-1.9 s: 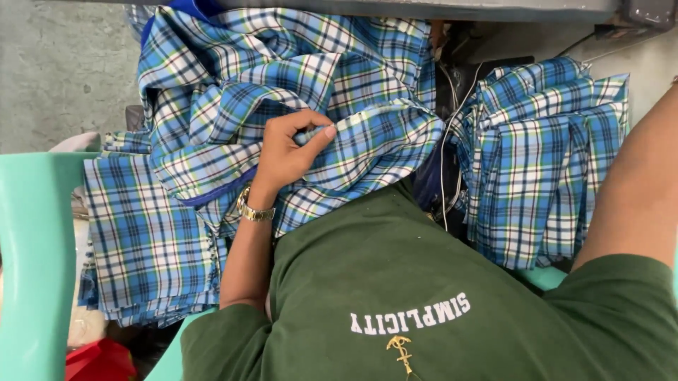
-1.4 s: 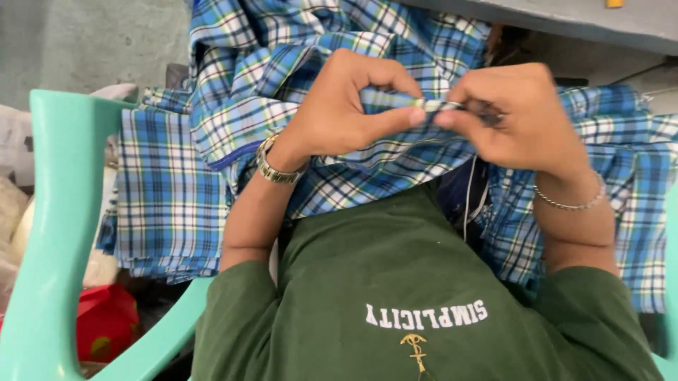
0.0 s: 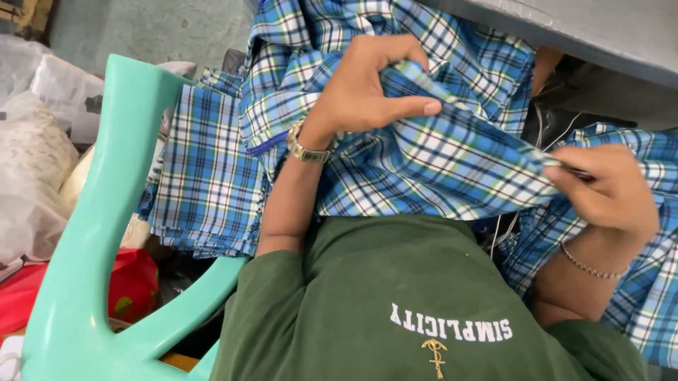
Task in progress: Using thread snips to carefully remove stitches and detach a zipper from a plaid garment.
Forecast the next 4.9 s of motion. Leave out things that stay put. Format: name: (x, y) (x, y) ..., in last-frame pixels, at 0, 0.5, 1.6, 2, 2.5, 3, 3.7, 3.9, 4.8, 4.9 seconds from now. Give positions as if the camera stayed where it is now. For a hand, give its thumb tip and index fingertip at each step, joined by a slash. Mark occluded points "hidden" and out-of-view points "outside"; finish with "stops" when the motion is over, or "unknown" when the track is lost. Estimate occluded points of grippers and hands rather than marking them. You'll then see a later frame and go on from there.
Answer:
blue plaid garment with zipper: (403, 127) (418, 150) (385, 114) (386, 111) (389, 108) (386, 112) stops
red-handled thread snips: (572, 169) hidden (520, 155) (518, 154) (514, 153) (510, 155) (504, 152) (503, 152) (510, 147) (509, 146)
left hand: (440, 106)/(424, 82) (535, 132)/(537, 115) (484, 146)/(487, 141) (484, 147)/(487, 140) (491, 152)/(491, 150) (490, 150)/(488, 150) (490, 152)/(475, 161) (492, 152)/(481, 162) (493, 148)/(482, 145) (487, 145)/(476, 142)
right hand: (542, 171)/(565, 193) (624, 175)/(617, 186) (492, 155)/(504, 143) (490, 151)/(502, 144) (484, 151)/(498, 139) (482, 147)/(490, 144) (477, 151)/(490, 142) (475, 146)/(488, 143) (482, 146)/(497, 136) (471, 155)/(487, 138)

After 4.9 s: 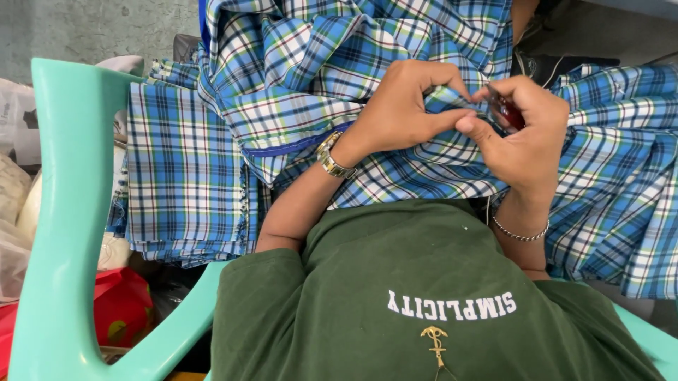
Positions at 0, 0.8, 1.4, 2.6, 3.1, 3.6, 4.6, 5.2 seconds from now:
blue plaid garment with zipper: (360, 90) (345, 86) (345, 88) (342, 89) (344, 89) (344, 91) (332, 89) (332, 88)
red-handled thread snips: (503, 109) (515, 113) (491, 118) (478, 117) (473, 117) (464, 118) (488, 117) (478, 118)
left hand: (480, 111)/(467, 109) (453, 115)/(457, 110) (452, 123)/(457, 116) (453, 122)/(460, 117) (457, 124)/(459, 123) (456, 123)/(439, 138) (420, 104)/(420, 117) (433, 121)/(434, 115)
right hand: (463, 124)/(477, 102) (496, 119)/(502, 95) (470, 130)/(480, 108) (460, 124)/(472, 111) (450, 124)/(464, 113) (438, 128)/(457, 113) (465, 119)/(473, 109) (456, 127)/(461, 107)

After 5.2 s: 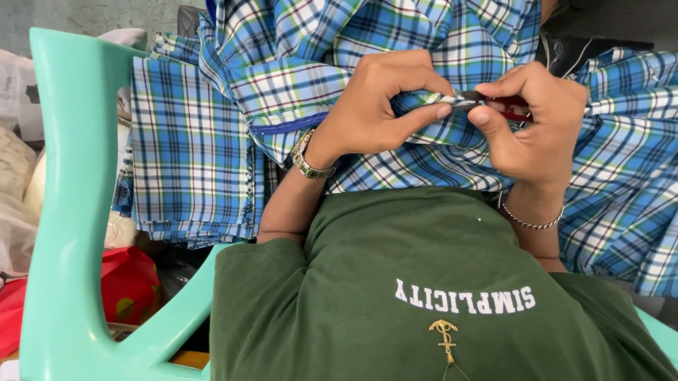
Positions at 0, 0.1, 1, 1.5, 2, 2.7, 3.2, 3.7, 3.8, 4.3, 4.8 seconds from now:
blue plaid garment with zipper: (344, 69) (344, 70) (345, 70) (344, 71) (345, 72) (345, 73) (345, 74) (317, 59) (320, 60) (326, 69) (334, 72)
red-handled thread snips: (500, 106) (494, 108) (495, 108) (490, 110) (488, 110) (485, 110) (483, 108) (513, 115) (523, 115) (506, 102) (489, 107)
left hand: (452, 108)/(453, 101) (453, 106)/(453, 99) (453, 108)/(456, 99) (452, 109)/(454, 100) (454, 109)/(455, 100) (455, 109)/(454, 107) (455, 109)/(452, 108) (382, 85)/(412, 83) (404, 100)/(424, 95) (433, 95)/(437, 94) (444, 117)/(447, 109)
right hand: (476, 115)/(481, 93) (473, 117)/(477, 95) (473, 118)/(476, 98) (470, 117)/(474, 100) (467, 122)/(470, 101) (465, 121)/(471, 98) (454, 124)/(467, 89) (478, 95)/(491, 115) (488, 105)/(499, 115) (480, 115)/(491, 84) (472, 122)/(467, 88)

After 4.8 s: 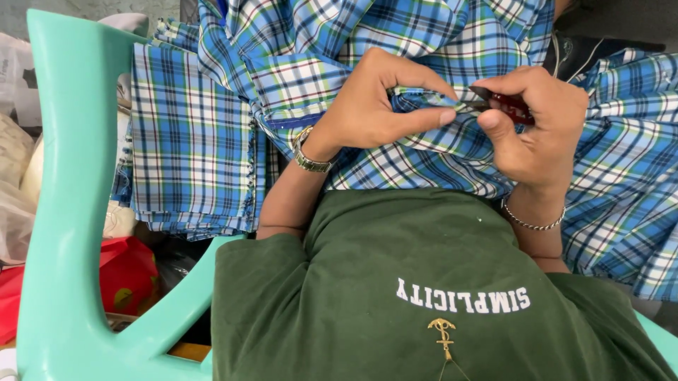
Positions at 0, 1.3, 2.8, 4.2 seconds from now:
blue plaid garment with zipper: (344, 64) (353, 50) (354, 54) (352, 56)
red-handled thread snips: (502, 105) (502, 115) (493, 106) (487, 109)
left hand: (457, 114)/(460, 106) (454, 106)/(450, 107) (459, 99)/(462, 92) (451, 96)/(459, 96)
right hand: (485, 120)/(479, 85) (482, 128)/(482, 103) (471, 124)/(479, 88) (465, 124)/(468, 94)

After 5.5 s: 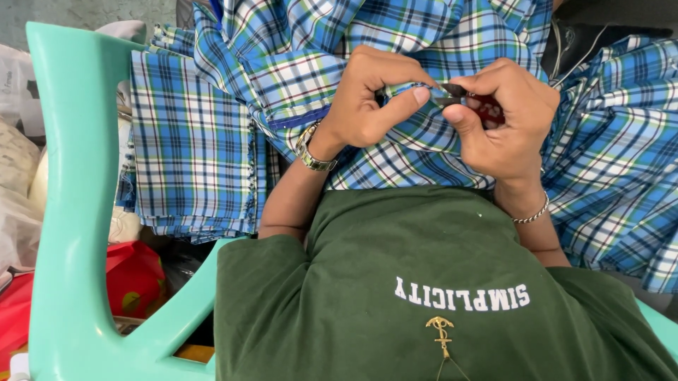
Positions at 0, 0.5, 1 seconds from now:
left hand: (429, 89)/(438, 104) (430, 96)/(436, 106) (424, 94)/(426, 114)

